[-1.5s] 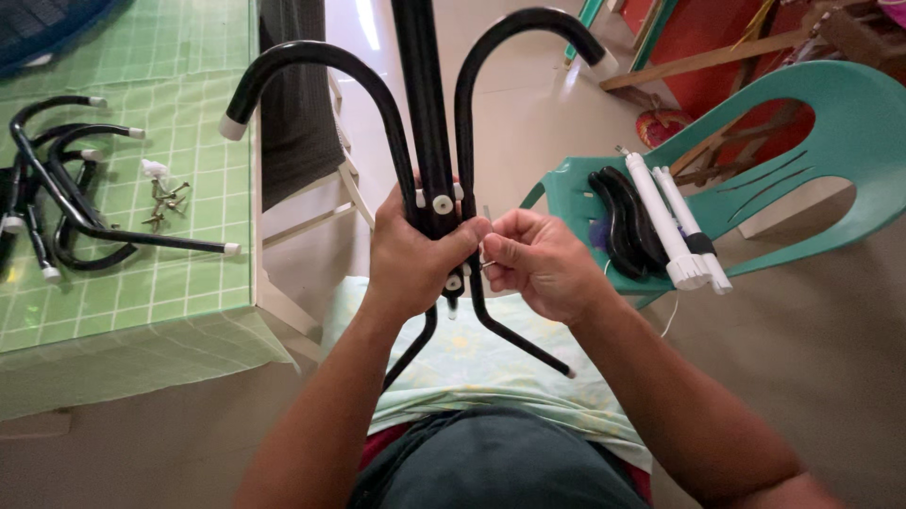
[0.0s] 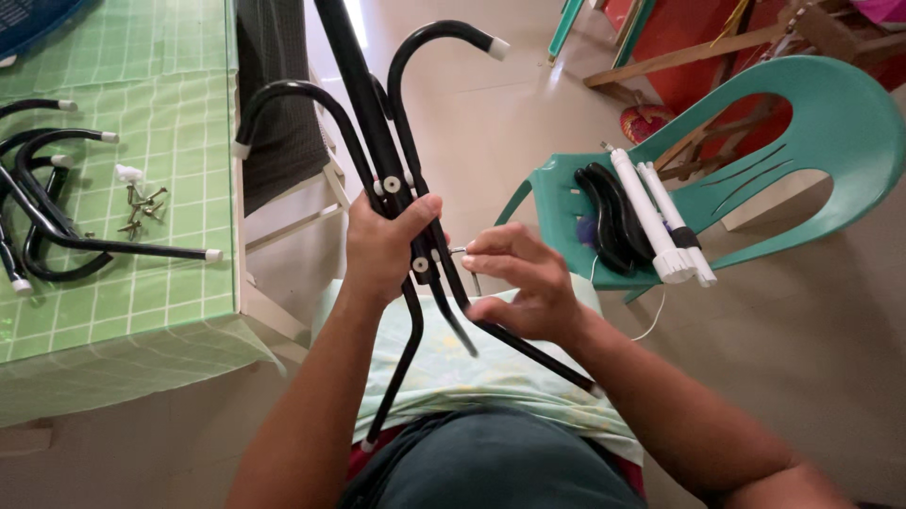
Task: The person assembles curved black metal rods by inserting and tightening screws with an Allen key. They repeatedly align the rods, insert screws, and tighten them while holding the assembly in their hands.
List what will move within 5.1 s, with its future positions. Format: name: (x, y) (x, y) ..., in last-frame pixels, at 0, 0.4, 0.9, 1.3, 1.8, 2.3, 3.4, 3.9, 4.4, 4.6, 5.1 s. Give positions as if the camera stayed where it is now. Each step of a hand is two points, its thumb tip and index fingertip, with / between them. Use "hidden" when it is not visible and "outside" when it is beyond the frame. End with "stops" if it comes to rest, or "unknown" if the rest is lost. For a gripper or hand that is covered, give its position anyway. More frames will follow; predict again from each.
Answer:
black metal rack pole with hook: (379, 144) (413, 143) (404, 139) (405, 140) (389, 135) (382, 133) (255, 169) (165, 192) (66, 239) (47, 244) (16, 253)
black curved hook with two white caps: (422, 191) (444, 193) (434, 187) (437, 189) (420, 179) (418, 181) (297, 210) (217, 229) (128, 268) (114, 270) (83, 275)
silver Allen key: (462, 250) (469, 252) (468, 246) (462, 245) (462, 245) (458, 232) hidden hidden hidden hidden hidden
small metal screw: hidden hidden (450, 246) (454, 247) (444, 237) (443, 238) hidden hidden (223, 314) (216, 293) (201, 250)
left hand: (435, 198)/(424, 197) (456, 204)/(433, 202) (449, 196)/(422, 188) (449, 200)/(426, 193) (435, 190)/(412, 183) (432, 191)/(409, 183) (321, 216)/(294, 206) (247, 233)/(226, 237) (167, 273)/(157, 276) (151, 272)/(128, 274) (128, 281)/(115, 286)
right hand: (464, 309)/(475, 267) (472, 263)/(475, 265) (489, 254)/(484, 254) (462, 245)/(458, 239) (470, 276)/(469, 258) (465, 221)/(469, 188) (343, 249)/(368, 280) (290, 258)/(305, 285) (232, 329)/(233, 313) (214, 310)/(239, 321) (202, 251)/(200, 236)

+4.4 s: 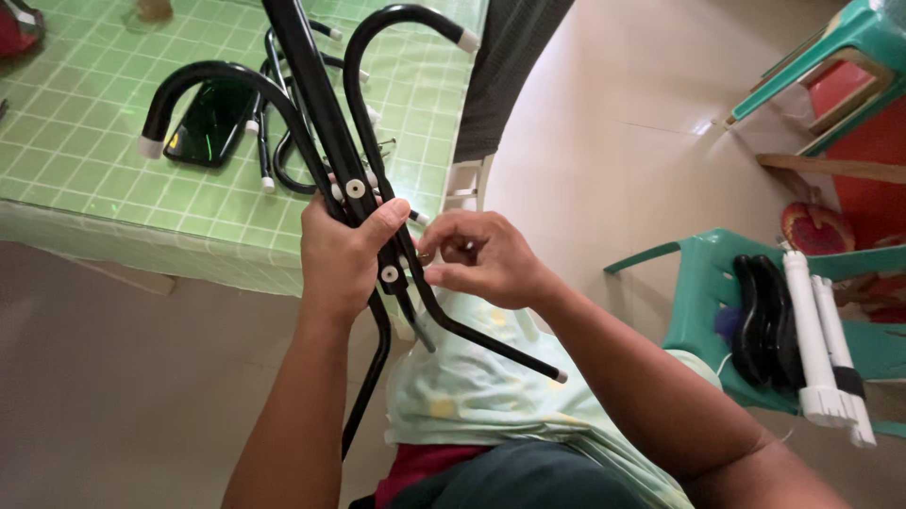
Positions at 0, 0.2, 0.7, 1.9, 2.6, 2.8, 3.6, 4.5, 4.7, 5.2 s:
black metal rack pole with hook: (337, 144) (321, 144) (291, 142) (288, 128) (315, 154) (388, 146) (664, 179) (694, 201) (707, 210) (694, 212)
black curved hook with two white caps: (385, 191) (371, 187) (341, 181) (328, 120) (313, 92) (309, 85) stops
black curved hook with one white cap: hidden hidden hidden hidden hidden hidden (669, 249) (694, 267) (706, 272) (686, 270)
silver Allen key: hidden hidden hidden hidden hidden hidden (726, 248) (745, 241) (739, 239) (740, 258)
small metal screw: (422, 256) (414, 232) (398, 184) hidden hidden hidden hidden hidden hidden hidden
left hand: (400, 204)/(385, 202) (387, 197)/(365, 191) (361, 197)/(346, 197) (350, 175)/(346, 185) (389, 228)/(366, 194) (443, 230)/(405, 179) (667, 231)/(671, 184) (700, 287)/(708, 216) (709, 289)/(721, 225) (697, 281)/(688, 249)
right hand: (427, 273)/(428, 257) (408, 248)/(420, 265) (400, 186)/(401, 171) (378, 192)/(378, 172) (353, 175)/(349, 140) (443, 151)/(433, 144) (724, 251)/(711, 243) (742, 248)/(727, 243) (749, 247)/(725, 244) (711, 271)/(729, 266)

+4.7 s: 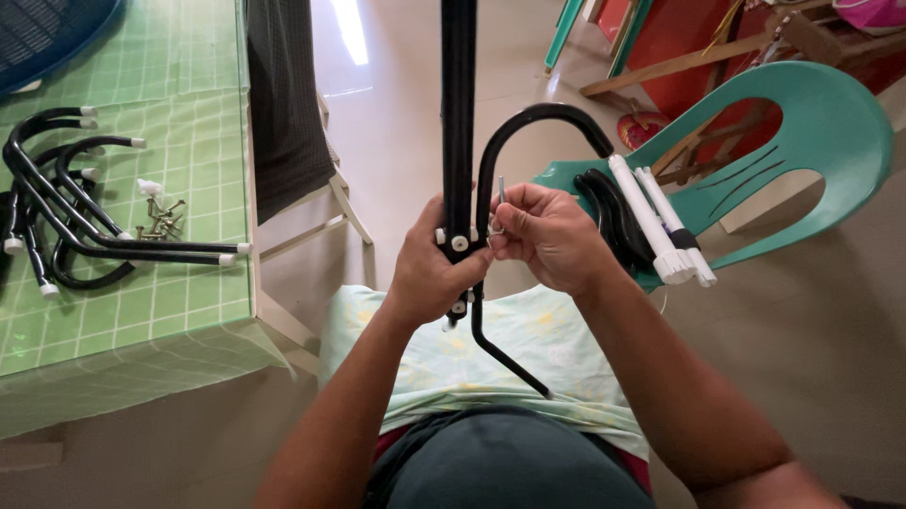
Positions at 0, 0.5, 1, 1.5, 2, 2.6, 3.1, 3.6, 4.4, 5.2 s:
black metal rack pole with hook: (457, 187) (462, 190) (440, 189) (450, 190) (445, 190) (422, 178) (399, 190) (327, 204) (238, 222) (131, 271)
black curved hook with one white cap: (481, 238) (479, 240) (467, 236) (474, 240) (471, 239) (455, 226) (431, 237) (369, 247) (288, 257) (196, 298)
silver Allen key: (501, 199) (509, 215) (485, 244) (497, 226) (491, 218) (481, 225) (475, 231) hidden hidden hidden
small metal screw: hidden hidden hidden (480, 236) (478, 234) (463, 221) (437, 236) (375, 243) hidden (175, 294)
left hand: (488, 251)/(477, 194) (487, 246)/(476, 221) (469, 245)/(461, 206) (477, 249)/(468, 206) (474, 245)/(466, 204) (458, 232)/(446, 189) (435, 245)/(423, 205) (372, 255)/(354, 213) (291, 268)/(271, 227) (196, 310)/(176, 274)
right hand: (508, 204)/(496, 207) (494, 234)/(505, 225) (482, 267)/(490, 243) (528, 208)/(507, 200) (497, 208)/(492, 203) (482, 246)/(486, 233) (460, 213)/(459, 221) (397, 222)/(396, 258) (296, 244)/(307, 259) (212, 294)/(212, 288)

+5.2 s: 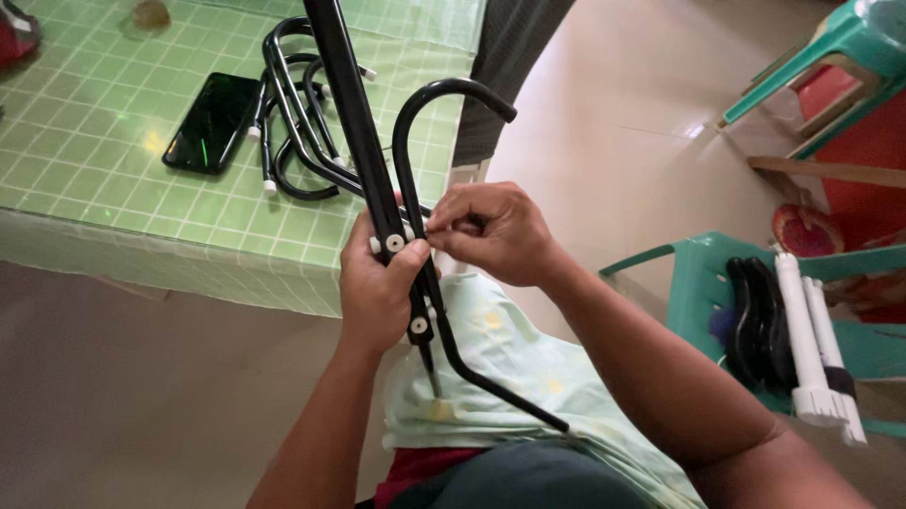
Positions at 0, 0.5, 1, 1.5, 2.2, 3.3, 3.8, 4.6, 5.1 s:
black metal rack pole with hook: (377, 188) (325, 186) (288, 188) (296, 178) (540, 170) (680, 157) (694, 167) (754, 208) (800, 231)
black curved hook with one white cap: (418, 233) (370, 226) (336, 223) (348, 215) (569, 227) (694, 222) (706, 229) (762, 245) (806, 259)
silver Allen key: hidden hidden hidden hidden hidden (677, 315) (687, 316) (687, 332) (713, 328)
small metal screw: (428, 230) (378, 221) (387, 176) (438, 116) stops
left hand: (418, 245)/(404, 203) (374, 238)/(360, 200) (341, 234)/(328, 201) (365, 229)/(329, 183) (578, 241)/(559, 176) (710, 237)/(698, 170) (718, 243)/(713, 174) (734, 285)/(747, 209) (752, 299)/(771, 227)
right hand: (436, 236)/(436, 231) (393, 232)/(396, 225) (399, 190)/(401, 179) (474, 293)/(430, 261) (601, 254)/(572, 246) (679, 290)/(660, 284) (687, 286)/(667, 288) (679, 300)/(681, 312) (704, 308)/(689, 291)

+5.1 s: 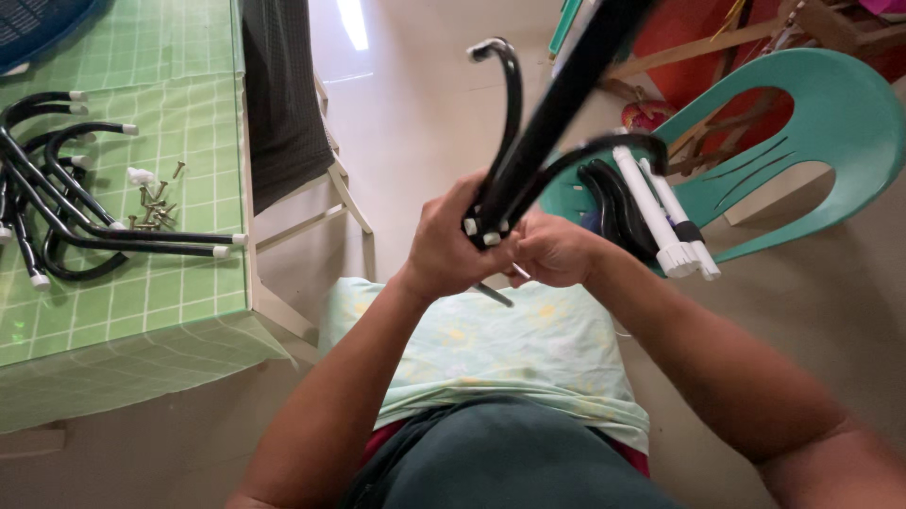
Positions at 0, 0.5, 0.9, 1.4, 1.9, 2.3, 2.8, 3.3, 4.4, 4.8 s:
black metal rack pole with hook: (521, 167) (476, 153) (476, 151) (444, 158) (425, 159) (391, 145) (382, 147) (382, 146) (397, 151) (372, 150)
black curved hook with one white cap: (535, 188) (499, 174) (496, 170) (469, 206) (447, 207) (419, 194) (407, 197) (407, 197) (415, 205) (391, 204)
silver Allen key: (520, 270) (500, 261) (486, 254) (493, 258) (474, 242) (467, 263) (451, 238) (453, 234) (470, 266) hidden
small metal screw: hidden hidden hidden hidden hidden (448, 256) (441, 259) (441, 257) (443, 272) (423, 270)
left hand: (515, 236)/(499, 171) (496, 212)/(467, 153) (487, 213)/(463, 153) (482, 218)/(464, 168) (465, 216)/(441, 165) (441, 197)/(420, 159) (434, 198)/(412, 162) (431, 200)/(410, 160) (440, 210)/(423, 176) (420, 208)/(399, 171)
right hand: (505, 255)/(492, 245) (503, 237)/(488, 245) (488, 258)/(489, 273) (479, 251)/(488, 216) (473, 241)/(469, 227) (468, 280)/(467, 255) (461, 244)/(454, 233) (477, 236)/(453, 239) (460, 266)/(456, 257) (464, 245)/(462, 226)

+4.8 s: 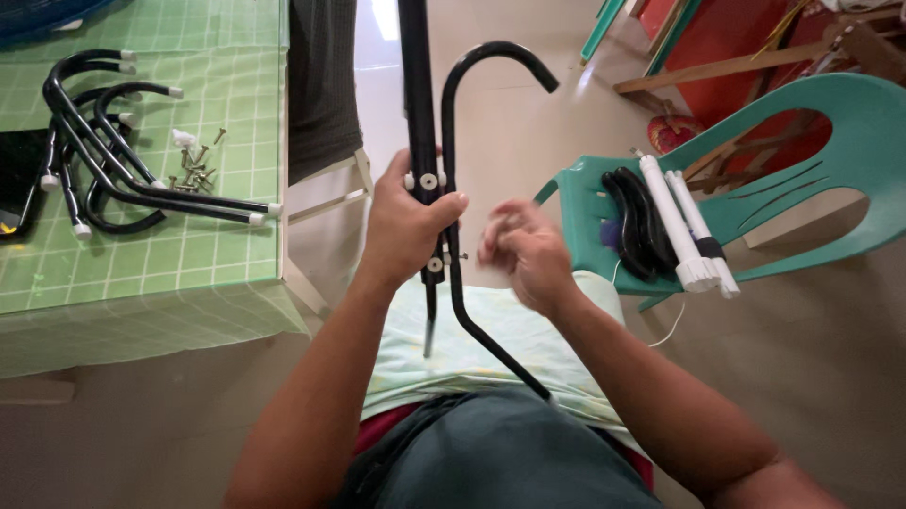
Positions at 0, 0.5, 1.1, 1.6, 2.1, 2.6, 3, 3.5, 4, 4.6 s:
black metal rack pole with hook: (420, 136) (357, 142) (219, 180) (144, 185) (75, 191) (65, 189) (24, 161) (38, 200) (102, 163) (383, 142)
black curved hook with one white cap: (452, 185) (379, 186) (227, 217) (135, 213) (76, 216) (65, 201) (115, 178) (61, 152) (77, 142) (77, 142)
small metal screw: (463, 256) (406, 256) (299, 281) (254, 233) (219, 195) (195, 160) stops
left hand: (461, 197)/(443, 159) (403, 197)/(378, 156) (286, 221)/(255, 189) (221, 219)/(184, 189) (167, 227)/(135, 198) (158, 219)/(129, 197) (93, 183)/(80, 170) (124, 235)/(86, 195) (159, 214)/(161, 187) (391, 194)/(400, 171)
right hand: (498, 237)/(497, 218) (423, 263)/(427, 259) (336, 282)/(336, 278) (266, 270)/(273, 272) (248, 202)/(254, 190) (256, 290)/(261, 262) (265, 275)/(265, 263) (175, 215)/(197, 214) (229, 146)/(222, 130) (432, 192)/(428, 201)

